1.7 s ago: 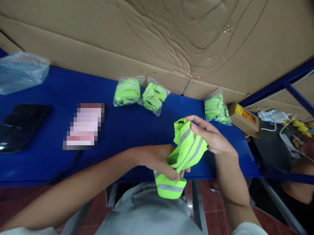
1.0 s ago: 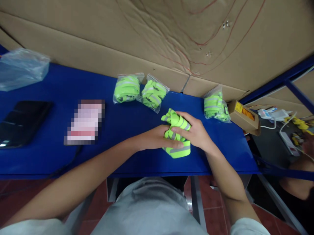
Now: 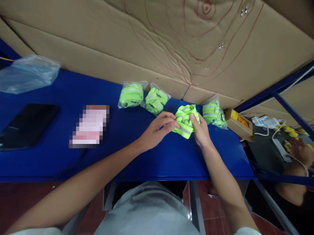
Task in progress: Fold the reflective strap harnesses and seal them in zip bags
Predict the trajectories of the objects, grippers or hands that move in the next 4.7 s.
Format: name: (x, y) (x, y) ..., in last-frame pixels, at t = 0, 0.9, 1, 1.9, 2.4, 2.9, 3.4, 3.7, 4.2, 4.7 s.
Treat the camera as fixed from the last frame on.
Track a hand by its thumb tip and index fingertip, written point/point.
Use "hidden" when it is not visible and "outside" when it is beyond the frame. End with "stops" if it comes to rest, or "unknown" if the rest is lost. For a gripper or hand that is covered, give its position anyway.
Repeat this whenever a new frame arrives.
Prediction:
neon green reflective harness: (186, 121) (177, 131) (176, 134) (180, 141) (177, 144) (180, 138) (173, 134) (173, 132) (176, 122) (199, 114)
clear zip bag: (29, 74) (29, 74) (29, 74) (29, 74) (29, 74) (29, 74) (29, 74) (29, 74) (36, 67) (137, 126)
left hand: (178, 124)/(178, 128) (182, 149)/(178, 102) (183, 148)/(177, 104) (182, 156)/(186, 114) (171, 155)/(185, 132) (175, 141)/(180, 126) (183, 127)/(178, 133) (179, 123)/(170, 119) (120, 72)/(109, 58) (121, 136)/(121, 133)
right hand: (190, 113)/(186, 114) (173, 140)/(174, 120) (172, 141)/(173, 121) (179, 122)/(176, 123) (173, 132)/(171, 125) (188, 119)/(176, 113) (178, 125)/(175, 126) (173, 132)/(168, 123) (175, 123)/(174, 115) (202, 113)/(199, 110)

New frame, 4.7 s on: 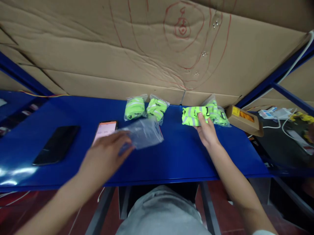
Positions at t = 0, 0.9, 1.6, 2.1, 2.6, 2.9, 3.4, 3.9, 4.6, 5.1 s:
neon green reflective harness: (195, 116) (178, 138) (177, 129) (174, 135) (173, 144) (172, 146) (163, 155) (165, 147) (163, 144) (162, 142)
clear zip bag: (141, 134) (138, 151) (155, 156) (157, 163) (159, 164) (161, 160) (160, 154) (164, 144) (161, 142) (161, 140)
left hand: (126, 145)/(126, 142) (172, 154)/(168, 128) (179, 149)/(173, 117) (177, 148)/(174, 127) (182, 150)/(175, 126) (182, 145)/(175, 124) (170, 124)/(167, 121) (171, 127)/(174, 130) (163, 117)/(169, 122) (163, 120)/(164, 122)
right hand: (197, 115)/(195, 112) (180, 135)/(177, 133) (176, 131)/(176, 124) (174, 140)/(173, 131) (178, 134)/(171, 137) (175, 136)/(171, 133) (167, 146)/(166, 144) (176, 131)/(177, 126) (178, 126)/(180, 130) (179, 125)/(178, 127)

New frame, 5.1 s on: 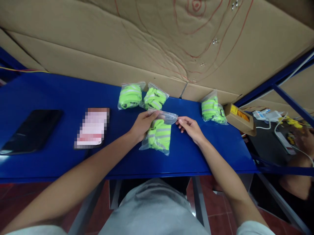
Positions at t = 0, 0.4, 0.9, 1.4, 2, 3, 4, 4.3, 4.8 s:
neon green reflective harness: (159, 135) (164, 136) (164, 137) (164, 138) (166, 143) (166, 145) (168, 148) (168, 149) (174, 146)
clear zip bag: (159, 133) (163, 134) (164, 134) (164, 135) (165, 140) (165, 143) (167, 148) (167, 149) (172, 145)
left hand: (163, 112)/(163, 114) (162, 109)/(166, 110) (162, 110)/(166, 110) (162, 110)/(166, 112) (167, 115)/(171, 117) (168, 119)/(168, 122) (172, 126)/(171, 128) (172, 126)/(172, 129) (172, 123)/(173, 119)
right hand: (179, 119)/(177, 121) (180, 119)/(180, 122) (180, 120)/(181, 123) (181, 120)/(182, 124) (180, 125)/(181, 126) (175, 126)/(175, 126) (174, 129)/(173, 128) (175, 129)/(174, 129) (182, 119)/(191, 131)

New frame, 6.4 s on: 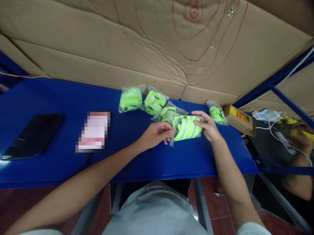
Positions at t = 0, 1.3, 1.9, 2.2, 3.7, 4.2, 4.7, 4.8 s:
neon green reflective harness: (168, 114) (175, 119) (182, 111) stops
clear zip bag: (168, 112) (175, 117) (181, 107) stops
bagged green harness: (187, 127) (199, 115) stops
neon green reflective harness: (131, 100) (131, 100) (138, 106) (153, 133) (162, 131) (190, 104) (162, 106) (162, 106)
clear zip bag: (132, 99) (132, 99) (141, 104) (160, 133) (166, 127) (191, 102) (244, 57) (246, 73)
left hand: (176, 133)/(172, 134) (159, 112)/(162, 104) (134, 118)/(136, 106) (138, 147)/(154, 143) (152, 116)/(153, 126) (147, 106)/(150, 114) (161, 119)/(160, 119) (165, 124)/(164, 123)
right hand: (193, 122)/(192, 113) (174, 131)/(170, 126) (177, 128)/(173, 120) (174, 131)/(170, 131) (181, 126)/(179, 132) (201, 98)/(204, 102) (277, 50)/(268, 62) (271, 77)/(265, 82)

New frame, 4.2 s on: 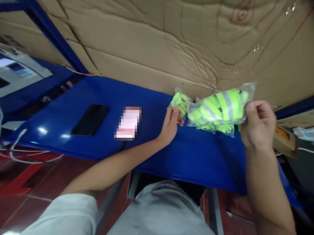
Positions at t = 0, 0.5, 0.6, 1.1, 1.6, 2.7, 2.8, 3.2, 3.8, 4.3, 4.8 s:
neon green reflective harness: (218, 109) (187, 109) stops
clear zip bag: (222, 107) (305, 61) (304, 80) (204, 127) (165, 93) (147, 100) stops
neon green reflective harness: (180, 103) (180, 103) (180, 103) (178, 98) (100, 122) (184, 145) (184, 142) (180, 138) (179, 140) (182, 142) (180, 129)
clear zip bag: (180, 102) (180, 102) (180, 102) (179, 96) (95, 117) (187, 149) (189, 148) (186, 142) (186, 143) (191, 148) (191, 122)
left hand: (177, 107)/(178, 115) (187, 121)/(186, 120) (190, 126)/(189, 125) (180, 102)/(174, 86) (119, 141)/(57, 118) (177, 156)/(185, 154) (188, 165)/(192, 163) (191, 161)/(191, 162) (192, 163)/(189, 166) (182, 151)/(179, 152) unknown
right hand: (238, 105)/(238, 109) outside outside (192, 151)/(185, 150) (160, 119)/(153, 120) (207, 153)/(205, 148) (216, 154)/(212, 155) (198, 159)/(197, 166) (194, 160)/(193, 163) (197, 164)/(196, 169) (208, 156)/(202, 153)

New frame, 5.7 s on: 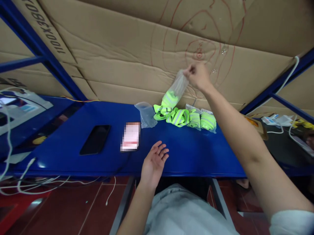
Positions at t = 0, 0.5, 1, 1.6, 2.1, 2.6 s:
neon green reflective harness: (178, 117) (178, 117) (178, 117) (175, 116) (180, 117) (184, 126)
neon green reflective harness: (166, 105) (176, 105) stops
clear zip bag: (177, 89) (188, 47) (157, 81) (138, 102) stops
left hand: (158, 148)/(160, 143) (159, 149)/(161, 144) (149, 149)/(149, 146) (170, 147)/(170, 148) (179, 129)/(176, 121) (181, 126)/(179, 124)
right hand: (187, 60)/(191, 66) (196, 27)/(197, 41) unknown

